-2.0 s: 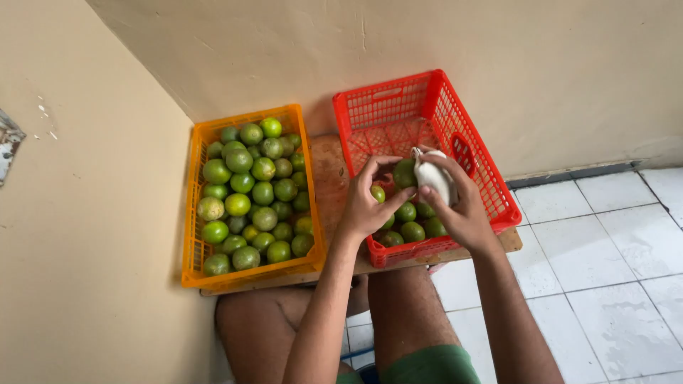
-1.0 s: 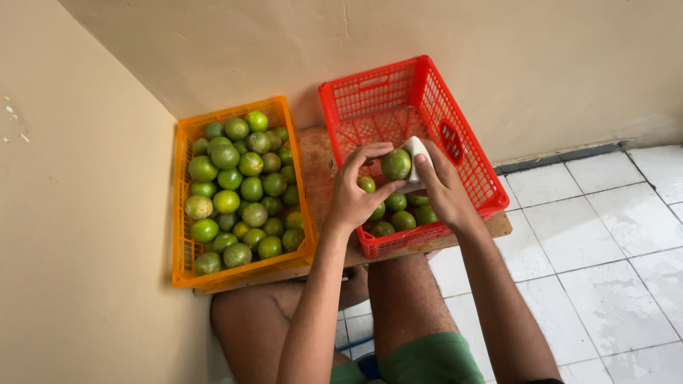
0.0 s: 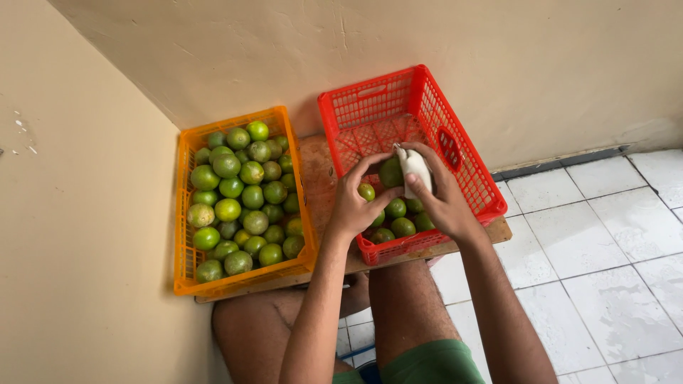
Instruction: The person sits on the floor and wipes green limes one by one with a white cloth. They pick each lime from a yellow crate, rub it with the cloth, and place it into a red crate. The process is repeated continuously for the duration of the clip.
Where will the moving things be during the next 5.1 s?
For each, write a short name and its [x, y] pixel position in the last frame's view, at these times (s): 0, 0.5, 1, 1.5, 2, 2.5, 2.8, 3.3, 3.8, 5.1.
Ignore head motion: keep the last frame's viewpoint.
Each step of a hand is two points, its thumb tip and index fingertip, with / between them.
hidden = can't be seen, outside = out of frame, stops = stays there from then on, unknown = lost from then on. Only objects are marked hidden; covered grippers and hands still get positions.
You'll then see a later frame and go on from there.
white cloth: [414, 170] [415, 169] [411, 169] [419, 170] [416, 173] [415, 173] [416, 168] [445, 168] [415, 171] [425, 181]
green lime: [393, 172] [391, 169] [391, 172] [395, 176] [394, 172] [392, 172] [391, 171] [389, 165] [383, 164] [404, 184]
left hand: [403, 190]/[391, 153] [404, 186]/[385, 152] [402, 188]/[392, 155] [404, 191]/[386, 147] [401, 186]/[387, 156] [400, 190]/[386, 155] [403, 190]/[379, 163] [398, 180]/[380, 150] [392, 181]/[378, 140] [364, 179]/[376, 156]
right hand: [411, 172]/[405, 141] [406, 172]/[400, 141] [397, 189]/[396, 150] [409, 175]/[401, 151] [416, 161]/[412, 148] [416, 166]/[406, 149] [412, 174]/[403, 143] [459, 167]/[460, 156] [389, 170]/[385, 148] [413, 193]/[400, 171]

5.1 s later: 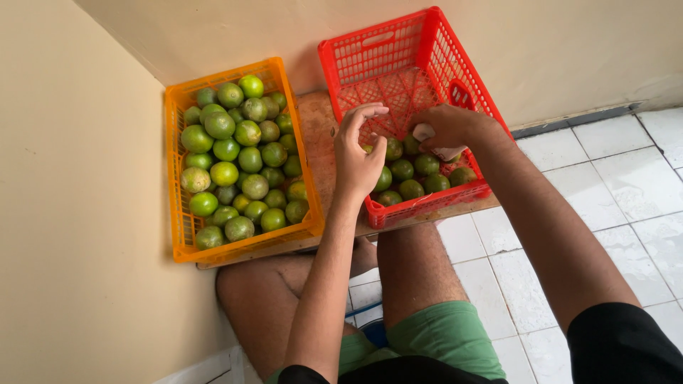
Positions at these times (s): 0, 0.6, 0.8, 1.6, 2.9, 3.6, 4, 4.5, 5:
white cloth: [433, 140] [443, 113] [443, 139] [405, 129] [408, 135] [406, 124] [396, 128] [395, 126] [450, 117]
left hand: [372, 137]/[385, 110] [373, 137]/[388, 114] [382, 134]/[392, 116] [396, 128]/[380, 106] [394, 131]/[403, 123] [400, 139]/[380, 108] [390, 143]/[381, 114] [389, 146]/[374, 120] [396, 151]/[405, 150]
right hand: [421, 154]/[406, 130] [431, 124]/[427, 97] [419, 153]/[434, 95] [401, 136]/[403, 123] [416, 133]/[410, 120] [427, 142]/[417, 92] [393, 126]/[401, 96] [416, 121]/[392, 113] [478, 89]/[451, 101]

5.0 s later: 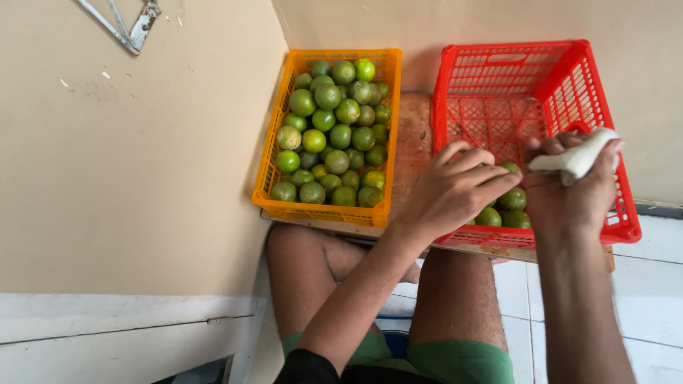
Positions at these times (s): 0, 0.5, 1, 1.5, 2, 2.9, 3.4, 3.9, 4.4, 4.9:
white cloth: [576, 158] [582, 184] [567, 185] [555, 175] [578, 163] [577, 170] [550, 169] [572, 153] [581, 159] [566, 160]
yellow-green lime: [313, 141] [313, 141] [319, 127] [538, 154] [525, 157] [532, 164] [521, 165] [528, 163] [526, 154] [525, 152]
left hand: [502, 173]/[515, 175] [315, 157]/[308, 127] [328, 142]/[315, 114] [537, 164]/[555, 131] [537, 172]/[527, 136] [543, 187]/[541, 146] [528, 189]/[539, 145] [540, 184]/[536, 146] [539, 174]/[534, 130] [537, 177]/[530, 129]
right hand: [624, 138]/[584, 141] [623, 164]/[566, 183] [602, 167]/[566, 191] [580, 158]/[550, 178] [588, 159]/[571, 167] [583, 169]/[588, 151] [541, 177]/[542, 151] [577, 152]/[578, 131] [598, 156]/[587, 130] [574, 159]/[570, 133]

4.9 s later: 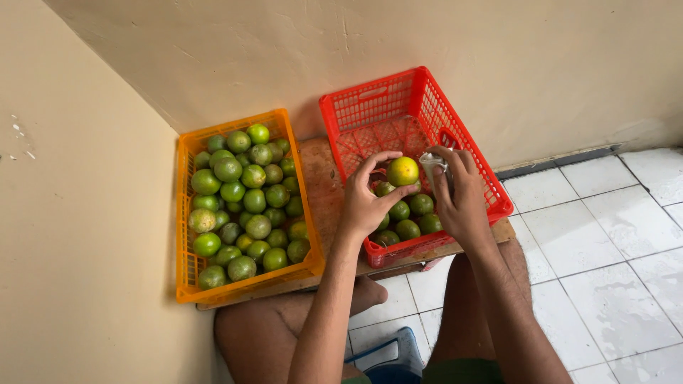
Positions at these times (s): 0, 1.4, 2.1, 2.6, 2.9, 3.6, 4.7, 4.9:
left hand: [419, 188]/[399, 152] [417, 186]/[397, 163] [420, 190]/[394, 174] [424, 192]/[396, 179] [422, 190]/[394, 178] [421, 193]/[399, 175] [419, 188]/[400, 172] [416, 184]/[397, 168]

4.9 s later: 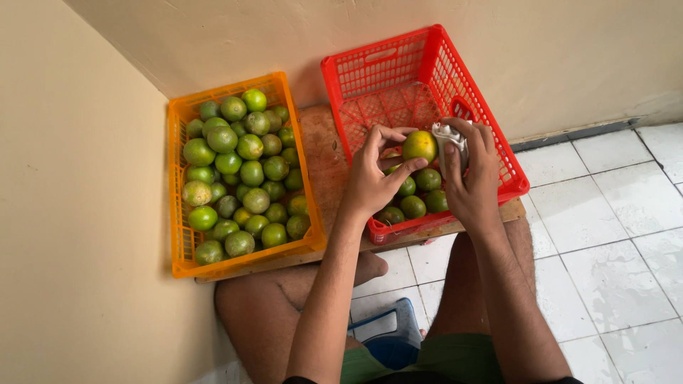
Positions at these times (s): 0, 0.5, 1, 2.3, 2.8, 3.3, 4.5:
white cloth: [448, 142] [452, 128] [445, 140] [439, 138] [438, 142] [452, 143] [449, 138]
left hand: [428, 159]/[407, 141] [428, 163]/[420, 128] [423, 160]/[415, 124] [420, 157]/[407, 123] [418, 155]/[407, 128] [428, 161]/[423, 135] [426, 162]/[424, 130]
right hand: [452, 144]/[444, 122] [445, 130]/[439, 112] [444, 148]/[432, 123] [432, 137]/[423, 121] [435, 143]/[436, 120] [441, 143]/[445, 116] [452, 128]/[438, 112]

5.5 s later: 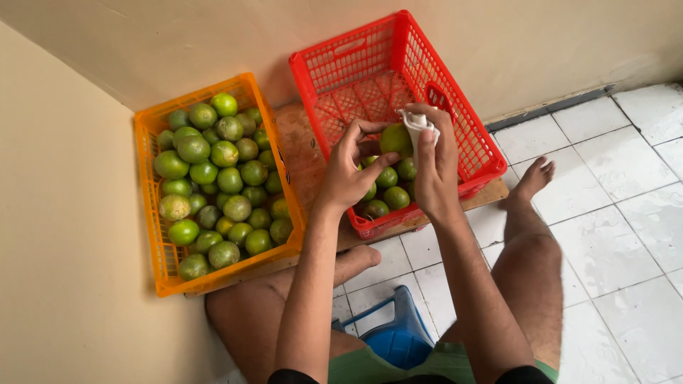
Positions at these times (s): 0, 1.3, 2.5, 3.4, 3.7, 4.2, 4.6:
white cloth: [418, 128] [409, 125] [404, 139] [416, 126] [422, 128] [412, 127] [417, 131]
yellow-green lime: [397, 140] [384, 135] [380, 137] [394, 142] [392, 140] [389, 136] [388, 134]
left hand: [400, 157]/[388, 129] [392, 145]/[386, 113] [387, 148]/[381, 117] [404, 156]/[390, 124] [397, 156]/[386, 121] [400, 155]/[386, 117] [396, 154]/[373, 104]
right hand: [430, 131]/[408, 104] [405, 123]/[390, 109] [391, 143]/[384, 121] [417, 133]/[410, 95] [421, 123]/[393, 117] [416, 131]/[394, 103] [409, 134]/[394, 106]

